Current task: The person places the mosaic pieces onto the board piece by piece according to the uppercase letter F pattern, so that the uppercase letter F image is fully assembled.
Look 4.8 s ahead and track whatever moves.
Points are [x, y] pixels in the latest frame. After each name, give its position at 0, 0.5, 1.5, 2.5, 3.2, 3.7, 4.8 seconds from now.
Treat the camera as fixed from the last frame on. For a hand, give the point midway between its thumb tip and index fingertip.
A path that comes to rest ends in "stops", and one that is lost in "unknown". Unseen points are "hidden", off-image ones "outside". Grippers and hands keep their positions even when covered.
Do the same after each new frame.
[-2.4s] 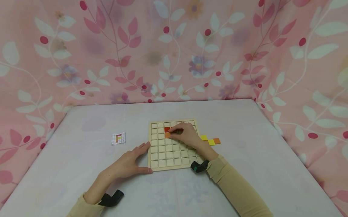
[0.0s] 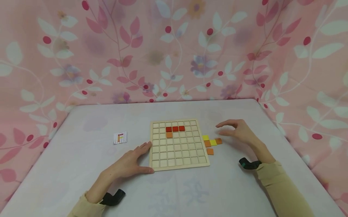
orange square tile: [219, 141] [219, 141] [219, 141] [218, 139] [218, 137] [217, 136] [200, 137]
right hand: [217, 130] [221, 133] [220, 140] [219, 140] [219, 138] [218, 136] [200, 137]

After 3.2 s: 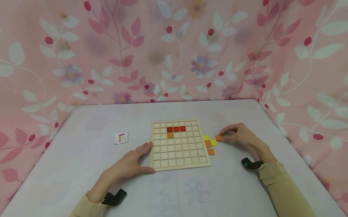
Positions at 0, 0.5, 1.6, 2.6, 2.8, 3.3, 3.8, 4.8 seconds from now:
orange square tile: [219, 137] [218, 136] [201, 137] [174, 136] [173, 138] [172, 140] stops
right hand: [220, 138] [219, 136] [201, 137] [175, 137] [174, 138] [172, 140] stops

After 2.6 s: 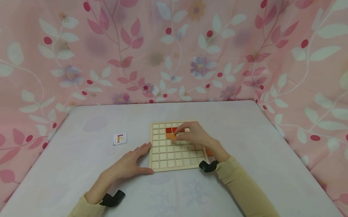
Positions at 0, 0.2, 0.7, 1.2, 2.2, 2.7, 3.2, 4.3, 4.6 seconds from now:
right hand: [174, 138] [173, 138] [171, 141] [170, 142] [170, 142] [170, 142] [171, 140] [208, 140] [208, 146]

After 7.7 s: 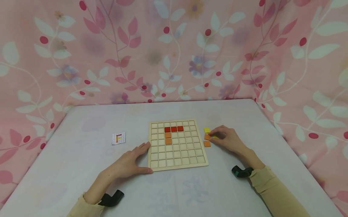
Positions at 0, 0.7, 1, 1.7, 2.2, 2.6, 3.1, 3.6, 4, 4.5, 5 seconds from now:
orange square tile: [207, 137] [206, 132] [197, 133] [176, 135] [170, 141] [170, 145] stops
right hand: [209, 138] [208, 134] [199, 134] [178, 137] [172, 143] [170, 146] stops

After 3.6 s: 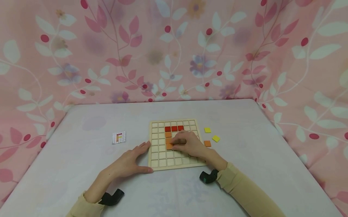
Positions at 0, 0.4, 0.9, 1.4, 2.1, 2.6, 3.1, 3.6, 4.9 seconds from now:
right hand: [170, 147] [170, 148] [170, 148] [170, 148] [170, 148] [170, 148] [170, 148] [170, 147] [207, 138]

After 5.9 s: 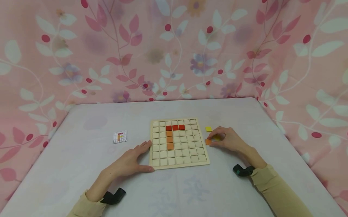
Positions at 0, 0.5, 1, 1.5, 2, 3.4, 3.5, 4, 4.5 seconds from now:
orange square tile: [208, 142] [208, 141] [208, 142] [207, 138] [189, 140] [170, 153] stops
right hand: [209, 142] [208, 142] [209, 142] [206, 139] [188, 141] [169, 155] stops

